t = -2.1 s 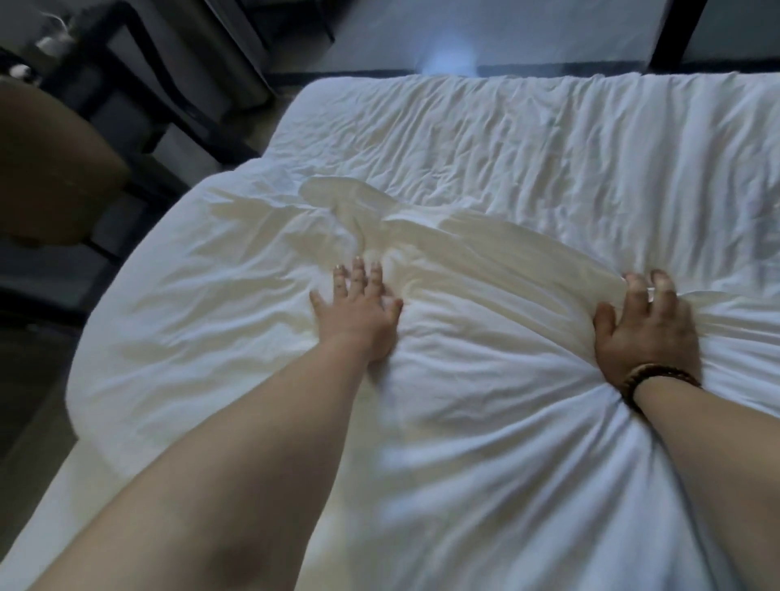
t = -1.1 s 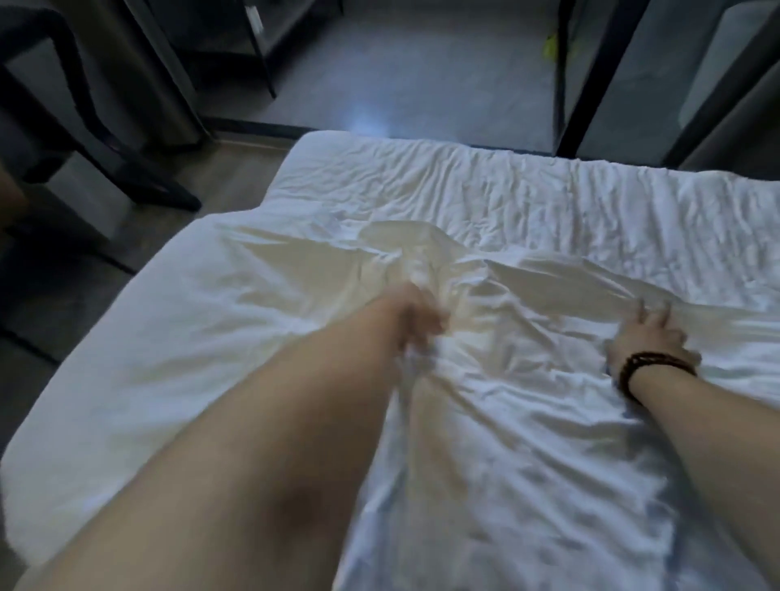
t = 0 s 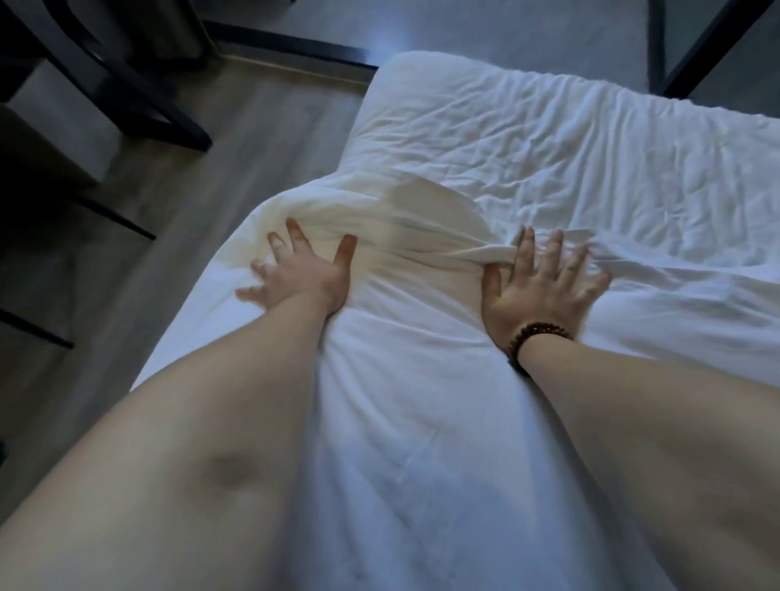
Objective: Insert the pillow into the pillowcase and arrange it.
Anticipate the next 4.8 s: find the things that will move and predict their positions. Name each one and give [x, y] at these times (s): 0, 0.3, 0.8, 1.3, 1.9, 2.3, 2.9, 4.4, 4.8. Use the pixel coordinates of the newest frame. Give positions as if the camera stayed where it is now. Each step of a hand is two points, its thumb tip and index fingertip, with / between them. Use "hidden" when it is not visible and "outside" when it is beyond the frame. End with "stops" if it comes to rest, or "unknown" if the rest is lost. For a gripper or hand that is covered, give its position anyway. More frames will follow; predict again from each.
white duvet: [420, 366] [435, 369] [580, 478] [529, 567] outside [476, 554] [365, 525] [287, 484] [318, 452]
left hand: [351, 231]/[290, 222] [346, 237]/[288, 226] [349, 411]/[317, 359] outside outside outside [161, 579]/[135, 520] outside outside
right hand: [494, 266]/[532, 233] [491, 270]/[532, 233] outside/[503, 521] outside outside outside outside outside/[208, 590] outside/[208, 587]

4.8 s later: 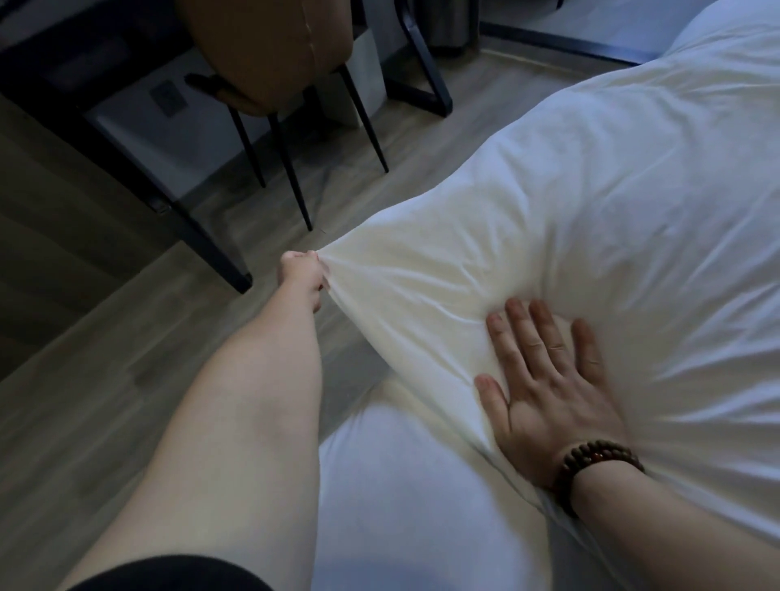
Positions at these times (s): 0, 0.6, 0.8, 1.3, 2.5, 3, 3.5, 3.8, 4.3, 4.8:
white duvet: [622, 256] [645, 255] [684, 268] outside outside outside hidden hidden hidden hidden
left hand: [312, 256]/[313, 258] [437, 282]/[424, 289] [435, 281]/[427, 306] [432, 281]/[416, 284] outside unknown
right hand: [486, 378]/[502, 317] [484, 373]/[498, 316] [484, 369]/[498, 310] [690, 525]/[776, 466] outside unknown

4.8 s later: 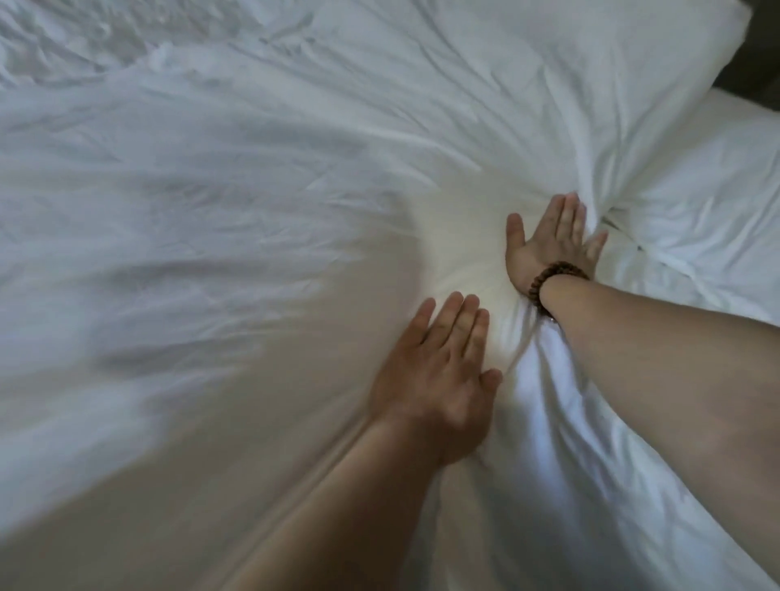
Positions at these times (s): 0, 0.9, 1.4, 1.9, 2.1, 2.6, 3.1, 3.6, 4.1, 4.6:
white duvet: [292, 256] [438, 149] [453, 132] [490, 112] [495, 104] [511, 104] [473, 118] [410, 148] [414, 201] [378, 212]
left hand: [492, 363]/[482, 303] [582, 235]/[579, 195] [581, 232]/[580, 190] [567, 241]/[563, 201] [562, 247]/[559, 206] [560, 248]/[558, 207] [559, 249]/[556, 208] [557, 282]/[547, 246] [523, 327]/[519, 283] [531, 320]/[520, 281]
right hand: [518, 218]/[562, 200] [643, 80]/[686, 67] [644, 74]/[665, 90] [624, 91]/[651, 99] [625, 93]/[654, 97] [651, 85]/[697, 63] [587, 156]/[613, 126] [590, 154]/[613, 129] [588, 157]/[606, 148] [523, 230]/[545, 204]

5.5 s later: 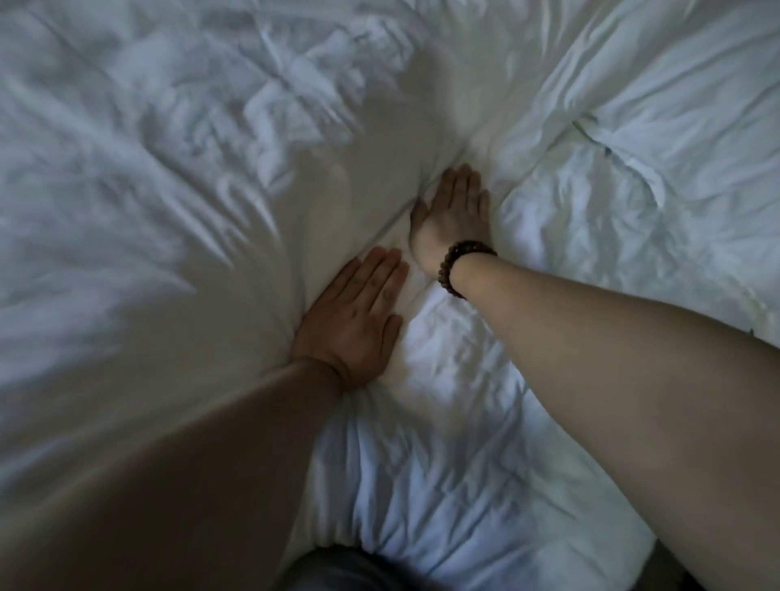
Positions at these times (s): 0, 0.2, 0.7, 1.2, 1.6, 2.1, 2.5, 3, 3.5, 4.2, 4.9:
white duvet: [219, 195] [201, 209] [176, 251] [81, 336] [41, 404] outside outside outside outside outside outside
left hand: [394, 313]/[395, 263] [390, 328]/[391, 277] [317, 407]/[325, 349] [300, 417]/[275, 360] [198, 483]/[137, 439] outside outside outside outside outside unknown
right hand: [423, 201]/[456, 174] [416, 205]/[454, 179] [417, 205]/[454, 178] [372, 265]/[396, 219] [271, 392]/[257, 320] [104, 573]/[46, 506] outside outside outside outside outside

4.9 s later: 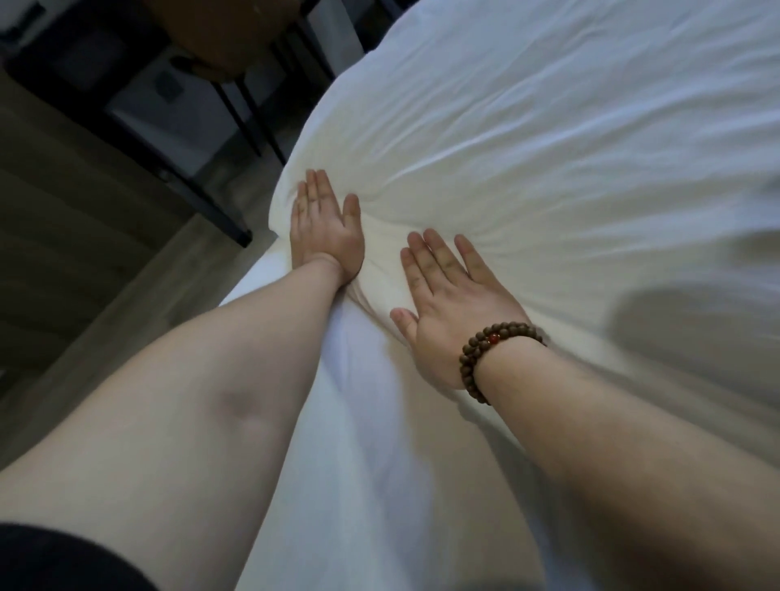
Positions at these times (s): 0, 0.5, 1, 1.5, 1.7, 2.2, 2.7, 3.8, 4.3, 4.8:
white duvet: [548, 195] [502, 178] [482, 142] [408, 143] [393, 142] [416, 163] [407, 164] [420, 159] [395, 156] [399, 162]
left hand: [345, 197]/[314, 175] [335, 188]/[310, 176] [331, 183]/[323, 180] unknown
right hand: [397, 298]/[406, 237] [337, 253]/[348, 207] [319, 241]/[335, 195] [300, 232]/[318, 190] [290, 225]/[311, 189] [295, 228]/[312, 189] [297, 227]/[313, 188] [299, 228]/[315, 188] [300, 229]/[319, 191] [296, 234]/[316, 188]

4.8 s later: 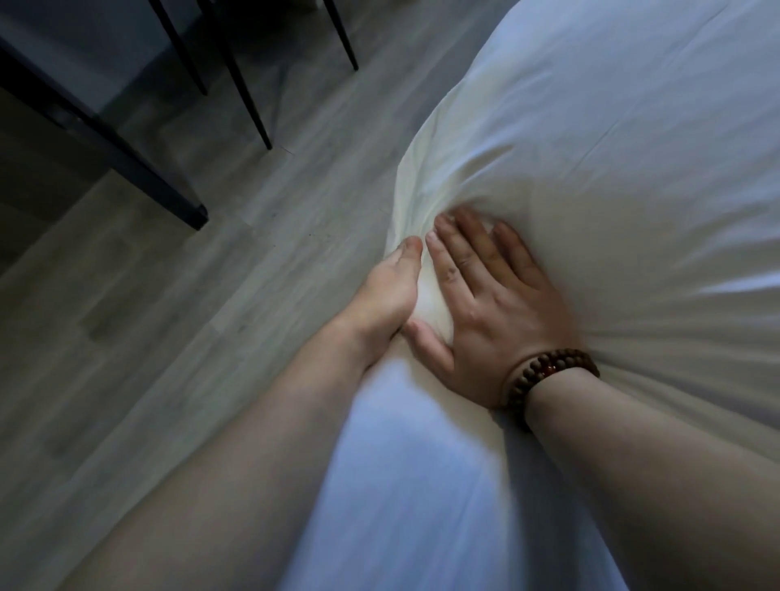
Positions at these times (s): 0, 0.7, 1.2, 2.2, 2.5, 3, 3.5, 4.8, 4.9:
white duvet: [622, 213] outside outside outside outside hidden hidden hidden hidden
left hand: [414, 240]/[426, 247] [471, 217]/[428, 181] [521, 241]/[460, 188] outside outside outside unknown
right hand: [416, 314]/[443, 231] [567, 364]/[631, 283] [695, 447]/outside outside outside unknown

